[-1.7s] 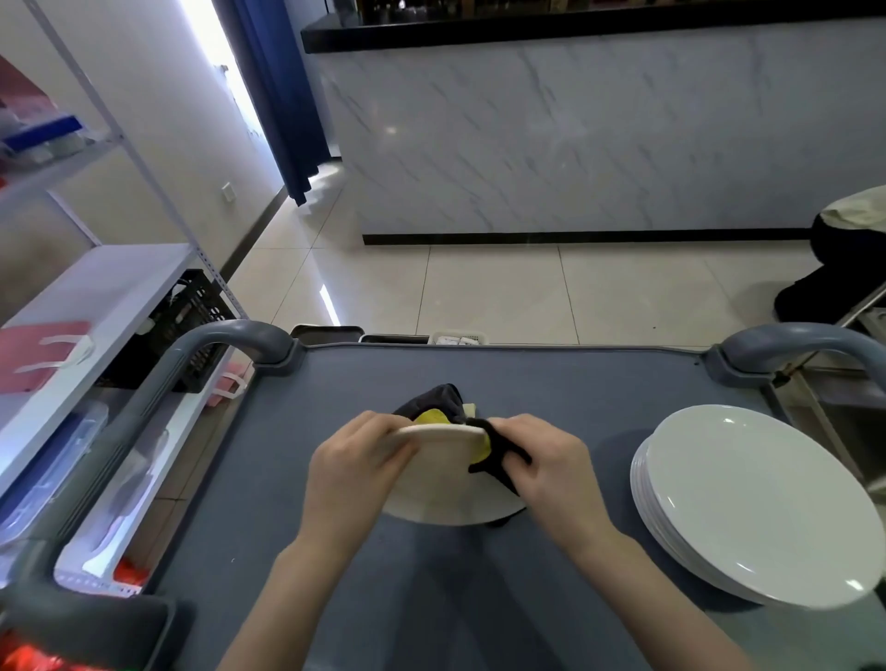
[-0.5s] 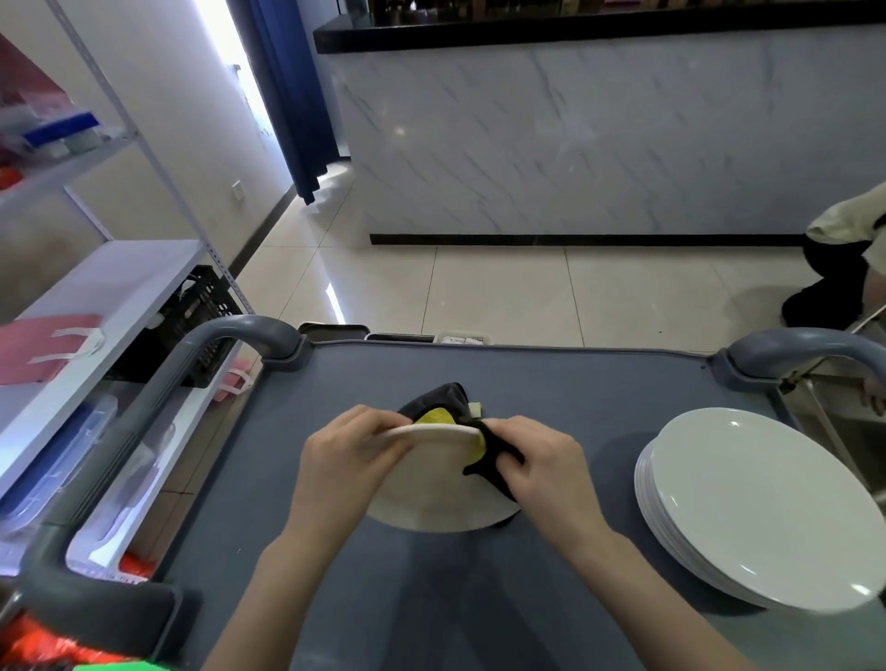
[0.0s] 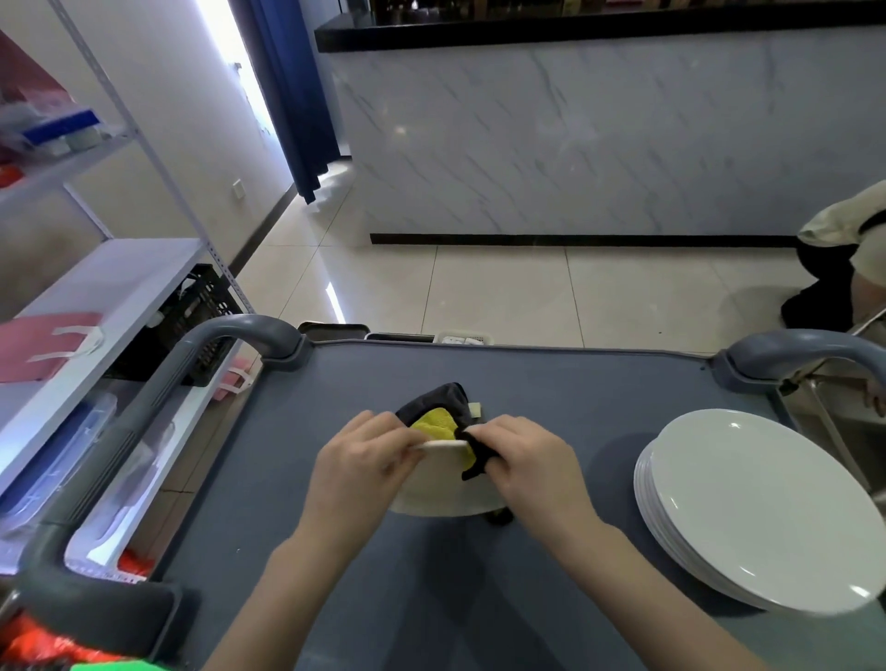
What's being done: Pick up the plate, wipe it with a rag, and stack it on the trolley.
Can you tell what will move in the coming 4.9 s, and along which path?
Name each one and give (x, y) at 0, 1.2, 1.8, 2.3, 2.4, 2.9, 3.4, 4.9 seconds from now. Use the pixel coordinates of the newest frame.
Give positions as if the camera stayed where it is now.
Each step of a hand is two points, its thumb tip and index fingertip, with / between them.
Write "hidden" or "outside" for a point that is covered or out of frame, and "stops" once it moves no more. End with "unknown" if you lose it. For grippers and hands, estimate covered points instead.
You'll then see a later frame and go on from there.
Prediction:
white plate: (443, 481) (428, 475) (422, 471) (419, 482) (417, 471) (380, 489) (358, 480) (368, 494)
black and yellow rag: (447, 422) (483, 435) (478, 433) (442, 425) (449, 426) (448, 459) (437, 440) (429, 419)
left hand: (423, 442)/(422, 446) (374, 444)/(377, 446) (362, 448)/(364, 456) (398, 435)/(389, 421) (353, 430)/(343, 416) (357, 488)/(332, 443) (346, 498)/(308, 425) (356, 488)/(349, 415)
right hand: (495, 452)/(463, 432) (507, 457)/(480, 431) (504, 455)/(477, 432) (475, 471)/(455, 441) (492, 468)/(471, 439) (466, 508)/(429, 482) (385, 471)/(340, 438) (388, 454)/(347, 422)

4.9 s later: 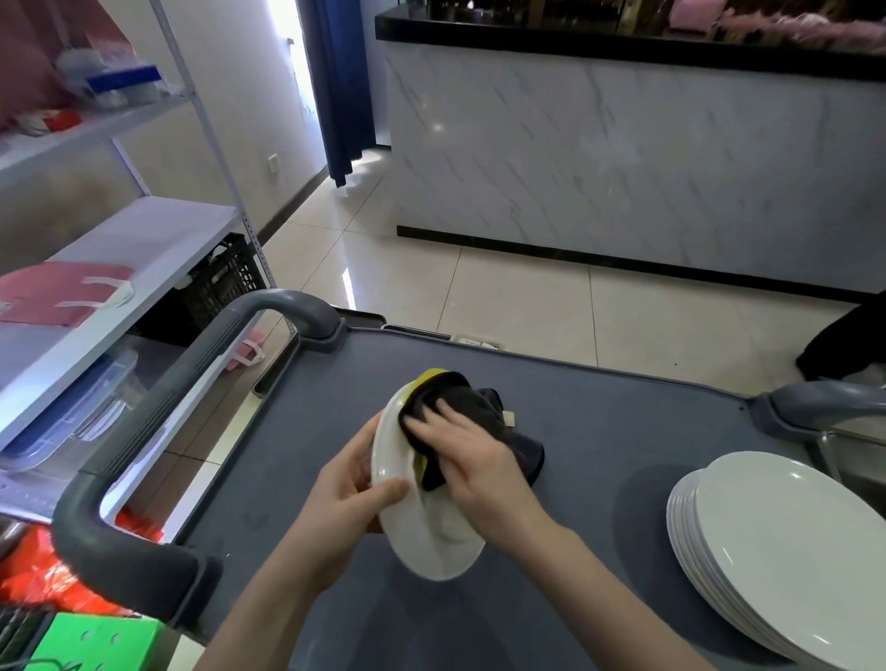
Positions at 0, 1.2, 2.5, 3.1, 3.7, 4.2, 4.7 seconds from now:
white plate: (422, 491) (399, 437) (804, 548) (800, 546) (805, 547) (806, 546) (788, 537)
black and yellow rag: (468, 422) (459, 441) stops
stack of white plates: (793, 558) (793, 558) (793, 558) (793, 558) (814, 560) (816, 553) (797, 544)
left hand: (411, 483)/(409, 409) (331, 409)/(347, 420) (699, 474)/(744, 466) (698, 476)/(731, 483) (762, 540)/(748, 454) (758, 531)/(732, 458) (750, 533)/(693, 453)
right hand: (442, 453)/(405, 415) (478, 447)/(458, 429) outside outside (874, 581)/outside (869, 566)/outside (846, 552)/outside

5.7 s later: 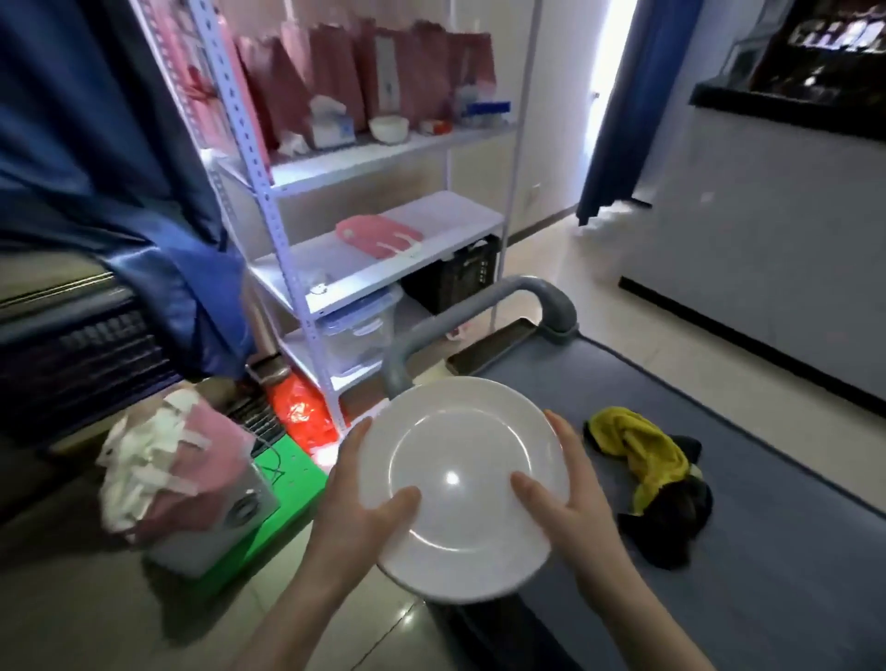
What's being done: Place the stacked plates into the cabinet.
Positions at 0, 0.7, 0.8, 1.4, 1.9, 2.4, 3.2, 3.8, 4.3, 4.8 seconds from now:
white plate: (462, 484) outside outside hidden hidden hidden hidden hidden hidden hidden
stack of white plates: (462, 493) outside outside outside hidden hidden hidden hidden hidden hidden
left hand: (419, 496)/(381, 413) outside outside unknown
right hand: (512, 480)/(540, 410) outside outside outside unknown

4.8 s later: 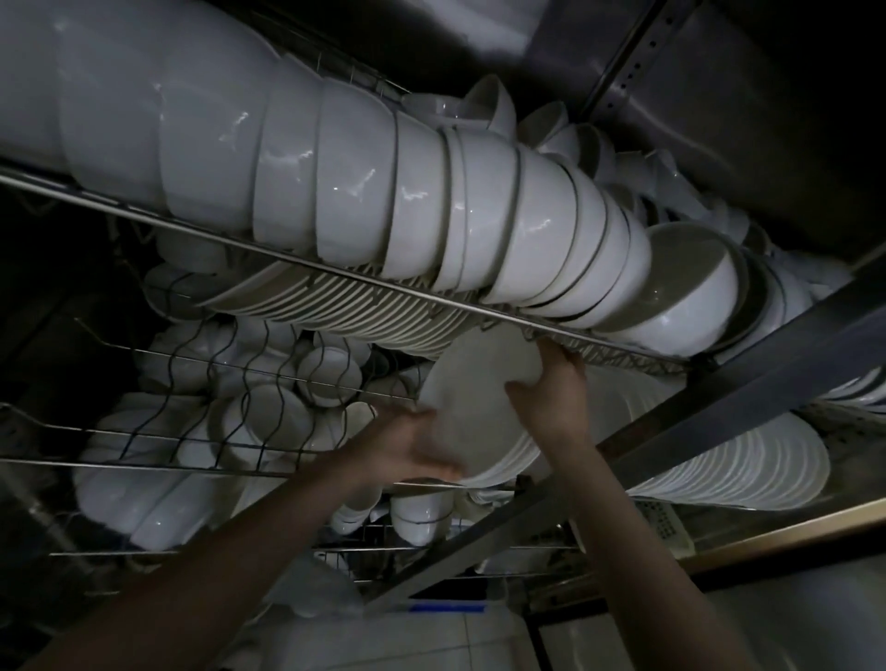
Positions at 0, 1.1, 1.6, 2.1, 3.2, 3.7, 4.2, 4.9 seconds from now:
white plate: (478, 401) (452, 408) stops
stack of white plates: (485, 410) (459, 413) (475, 417) stops
left hand: (460, 478)/(442, 432) (424, 449)/(405, 389) (423, 446)/(427, 418) outside unknown
right hand: (516, 383)/(534, 333) (485, 409)/(538, 369) (479, 501)/(498, 448) outside unknown

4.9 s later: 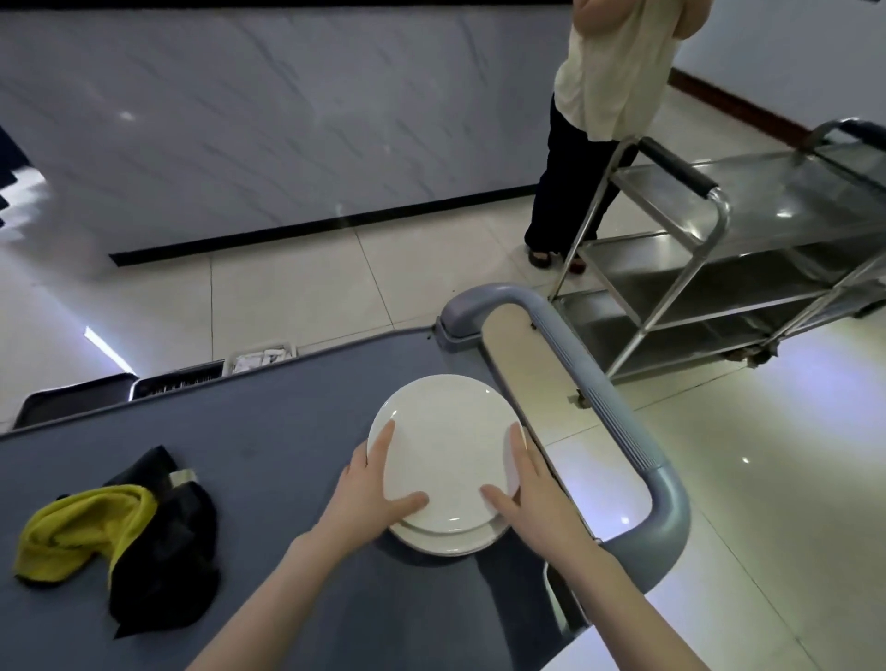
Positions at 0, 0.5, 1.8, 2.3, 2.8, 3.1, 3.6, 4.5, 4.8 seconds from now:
stack of white plates: (447, 462) (443, 466) outside hidden hidden hidden hidden hidden hidden
left hand: (425, 495)/(391, 419) (423, 515)/(396, 415) unknown
right hand: (483, 483)/(518, 418) (463, 482)/(506, 413) outside unknown

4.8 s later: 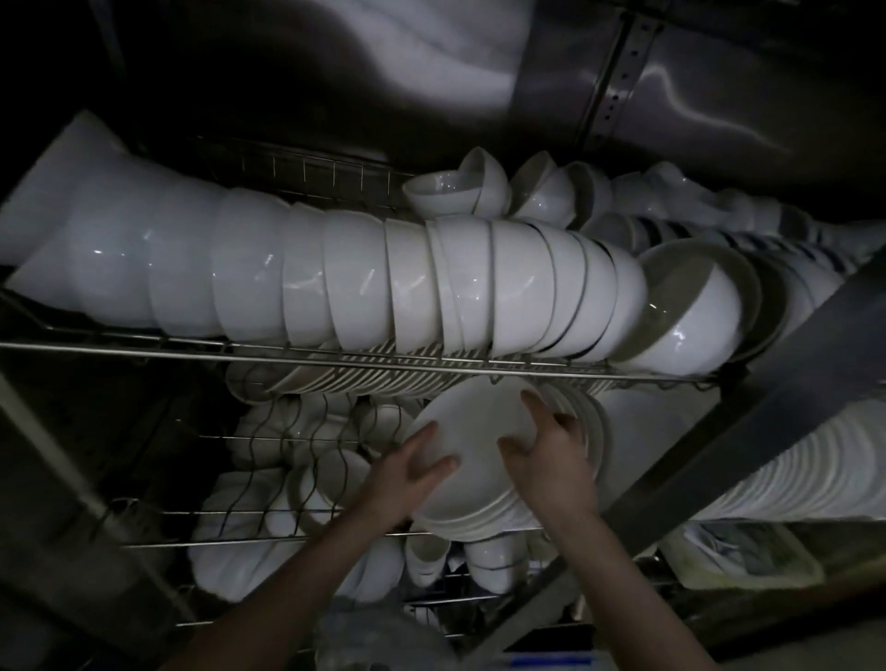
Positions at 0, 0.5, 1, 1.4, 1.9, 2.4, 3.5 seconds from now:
stack of white plates: (476, 455) (474, 451) (472, 452) (456, 455) (441, 457) (434, 452) (442, 458)
left hand: (457, 458)/(437, 423) (455, 453)/(429, 417) (449, 458)/(422, 425) (420, 466)/(398, 426) (408, 466)/(389, 433) (419, 528)/(408, 446) (349, 549)/(363, 461)
right hand: (506, 435)/(526, 382) (508, 435)/(523, 384) (503, 440)/(524, 387) (471, 450)/(503, 400) (450, 458)/(472, 413) (454, 450)/(476, 423) (437, 482)/(455, 433)

